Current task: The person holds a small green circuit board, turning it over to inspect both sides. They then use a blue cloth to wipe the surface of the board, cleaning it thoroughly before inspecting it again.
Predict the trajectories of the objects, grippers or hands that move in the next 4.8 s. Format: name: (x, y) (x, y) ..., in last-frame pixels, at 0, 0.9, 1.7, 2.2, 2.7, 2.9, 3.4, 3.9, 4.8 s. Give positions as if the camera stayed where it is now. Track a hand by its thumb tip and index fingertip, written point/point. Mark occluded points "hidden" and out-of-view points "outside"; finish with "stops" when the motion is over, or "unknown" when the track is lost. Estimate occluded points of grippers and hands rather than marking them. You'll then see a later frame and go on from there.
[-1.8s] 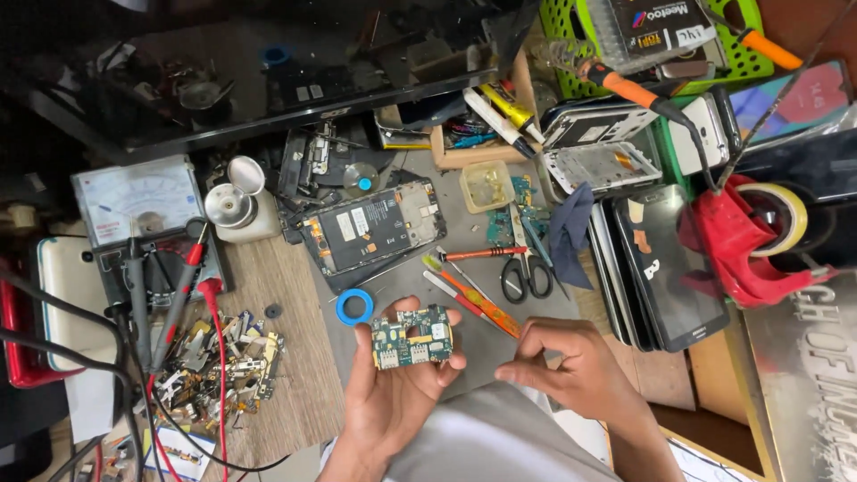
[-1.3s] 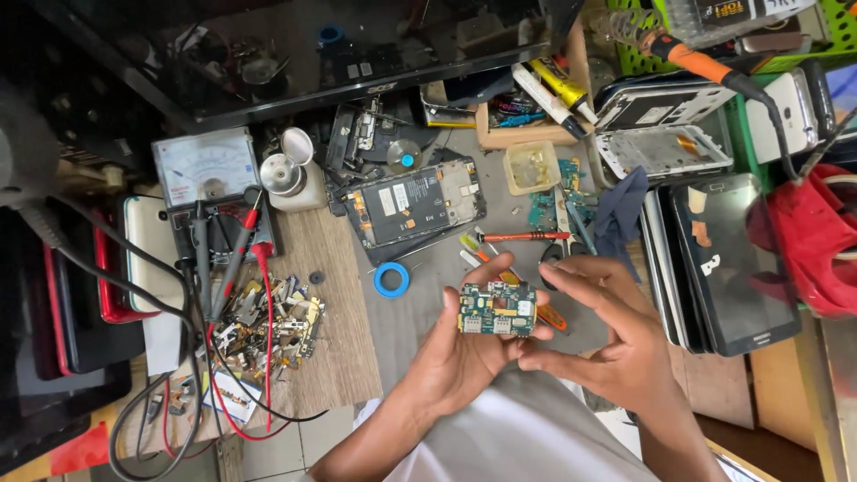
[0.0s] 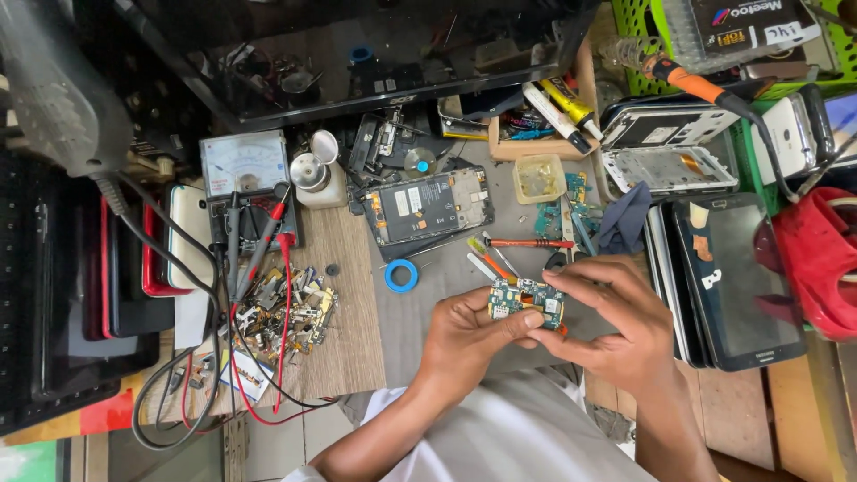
small green circuit board: (526, 303) (528, 287) (512, 284) (521, 273) (464, 297) (475, 304) (515, 276) (524, 290) (531, 298)
left hand: (536, 320)/(537, 306) (498, 295)/(503, 279) (495, 285)/(485, 278) (501, 292)/(487, 257) (356, 255)/(471, 224) (364, 256)/(488, 223) (499, 296)/(487, 236) (509, 294)/(498, 230) (515, 299)/(509, 250)
right hand: (530, 321)/(550, 275) (547, 301)/(551, 268) (531, 295)/(532, 268) (542, 293)/(547, 249) (512, 329)/(541, 275) (513, 358)/(543, 264) (494, 308)/(531, 244) (513, 311)/(537, 248) (513, 322)/(549, 272)

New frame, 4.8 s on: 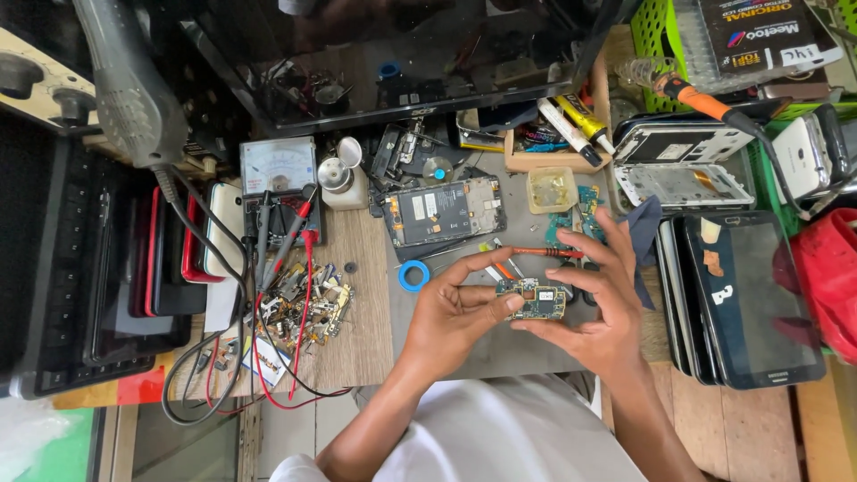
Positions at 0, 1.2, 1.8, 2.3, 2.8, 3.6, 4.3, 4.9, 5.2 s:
small green circuit board: (532, 300) (516, 298) (513, 295) (515, 282) (520, 279) (527, 274) stops
left hand: (516, 299)/(513, 254) (517, 303)/(503, 257) (513, 305)/(497, 262) (507, 289)/(499, 254) (497, 276)/(505, 250) (519, 303)/(500, 248) stops
right hand: (514, 322)/(549, 275) (507, 325)/(530, 271) (531, 286)/(529, 283) (528, 284)/(533, 280) (530, 280)/(535, 274) (536, 279)/(540, 274) (538, 278)/(540, 274) stops

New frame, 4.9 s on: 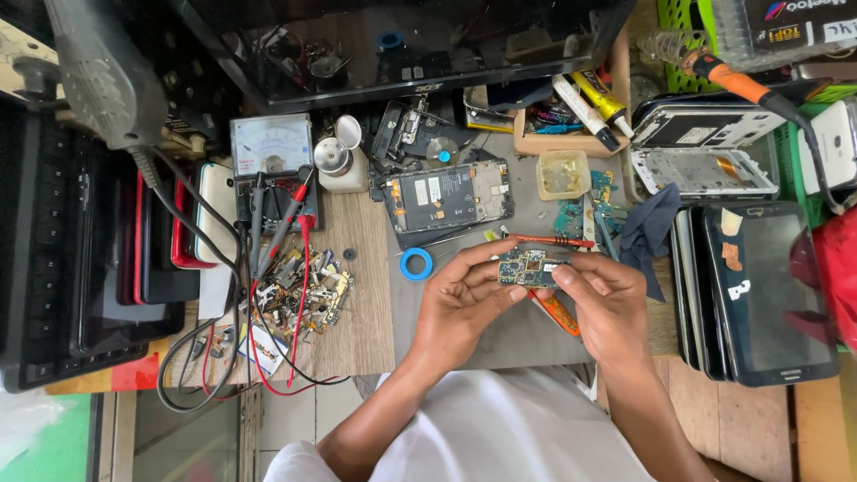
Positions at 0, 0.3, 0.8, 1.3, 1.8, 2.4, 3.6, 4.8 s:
small green circuit board: (533, 268) (535, 267) (535, 269) (539, 271) (541, 273) (541, 274) (550, 287) (543, 288)
left hand: (525, 293)/(514, 238) (528, 295)/(513, 236) (537, 302)/(516, 242) (534, 308)/(515, 242) (534, 311)/(516, 247) (532, 310)/(514, 247) (532, 322)/(530, 261) (525, 322)/(520, 267)
right hand: (550, 276)/(549, 265) (553, 272)/(552, 267) (561, 269)/(560, 269) (560, 272)/(558, 271) (563, 274)/(561, 264) (564, 278)/(560, 252) (556, 285)/(556, 259) (551, 292)/(552, 266)

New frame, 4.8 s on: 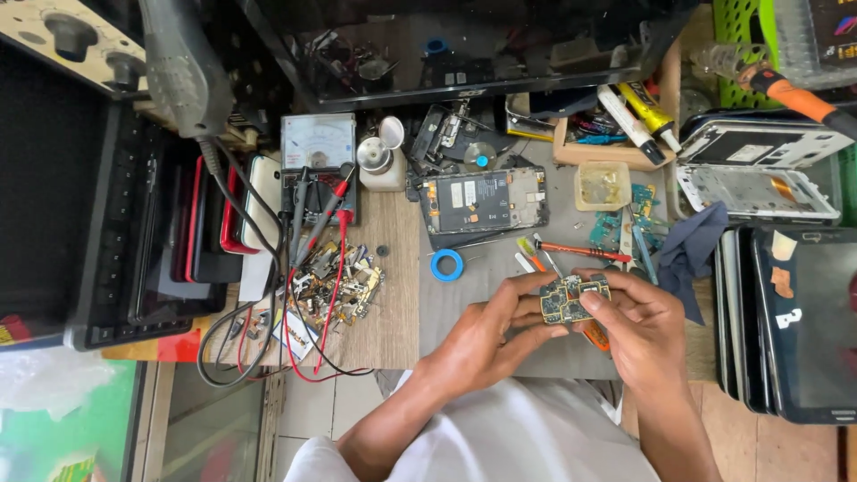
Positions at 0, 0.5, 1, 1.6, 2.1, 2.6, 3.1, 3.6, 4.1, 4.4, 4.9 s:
small green circuit board: (574, 297) (571, 300) (595, 247) (655, 125) (637, 98) (646, 87) (633, 89) (639, 73) (660, 73) (661, 81) (665, 78)
left hand: (555, 329)/(553, 273) (550, 329)/(550, 274) (564, 293)/(563, 218) (610, 194)/(628, 78) (651, 93)/(623, 53) (669, 102)/(635, 67) (648, 117)/(627, 63) (639, 109)/(637, 35) (611, 92)/(631, 11) (614, 96)/(637, 10) (617, 91)/outside
right hand: (583, 303)/(585, 277) (578, 303)/(580, 277) (603, 279)/(614, 196) (663, 194)/(659, 76) (658, 149)/(648, 47) (663, 149)/(686, 32) (657, 149)/(677, 49) (657, 132)/(684, 34) (675, 135)/(710, 23) (673, 150)/(709, 37) (676, 148)/(706, 41)

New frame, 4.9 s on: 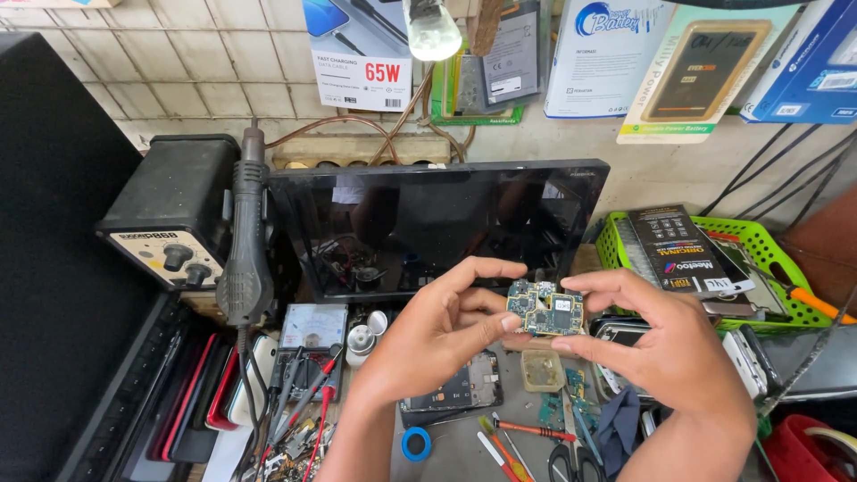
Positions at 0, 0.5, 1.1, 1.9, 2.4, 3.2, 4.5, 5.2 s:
small green circuit board: (545, 308) (542, 312) (545, 316) (540, 312) (539, 312) (558, 323) (567, 336) (580, 429)
left hand: (515, 318)/(525, 275) (510, 347)/(516, 283) (521, 350)/(515, 289) (526, 347)/(519, 289) (522, 346)/(516, 287) (535, 334)/(550, 318) (551, 357)/(554, 319) (567, 463)/(567, 437)
right hand: (565, 345)/(567, 287) (567, 345)/(566, 287) (569, 350)/(568, 291) (569, 346)/(560, 283) (567, 347)/(558, 286) (564, 357)/(584, 285) (572, 344)/(589, 293) (793, 365)/(753, 306)

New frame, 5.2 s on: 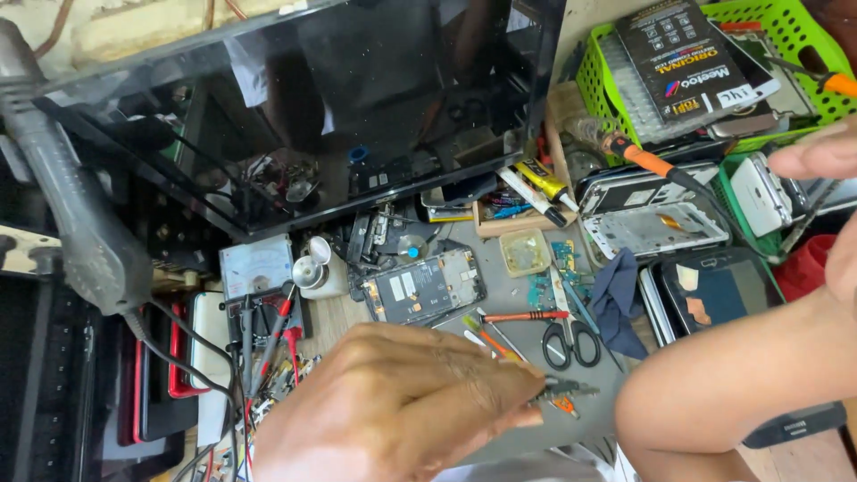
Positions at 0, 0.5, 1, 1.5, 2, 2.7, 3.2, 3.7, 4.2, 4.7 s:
small green circuit board: (552, 391) (573, 465) (386, 426) (454, 448) (355, 464) (440, 429) (435, 420) (430, 419) (430, 415) (437, 413)
dark blue cloth: (616, 301) (616, 301) (616, 301) (617, 321) (635, 343) (501, 425) (446, 418) (454, 411) (453, 409) (441, 432)
left hand: (531, 460)/(535, 398) outside/(500, 477) (385, 448)/(373, 439) (467, 471)/(467, 437) (358, 479)/(348, 480) (459, 466)/(438, 431) (449, 442)/(427, 412) (443, 439)/(426, 411) (443, 437)/(424, 412) (440, 459)/(406, 412)
right hand: outside/(803, 124) (765, 213)/(725, 166) (610, 269)/(619, 249) (593, 262)/(614, 275) (633, 283)/(656, 286) (501, 436)/(492, 407) (453, 419)/(440, 415) (464, 416)/(451, 406) (460, 408)/(449, 401) (448, 431)/(439, 428)

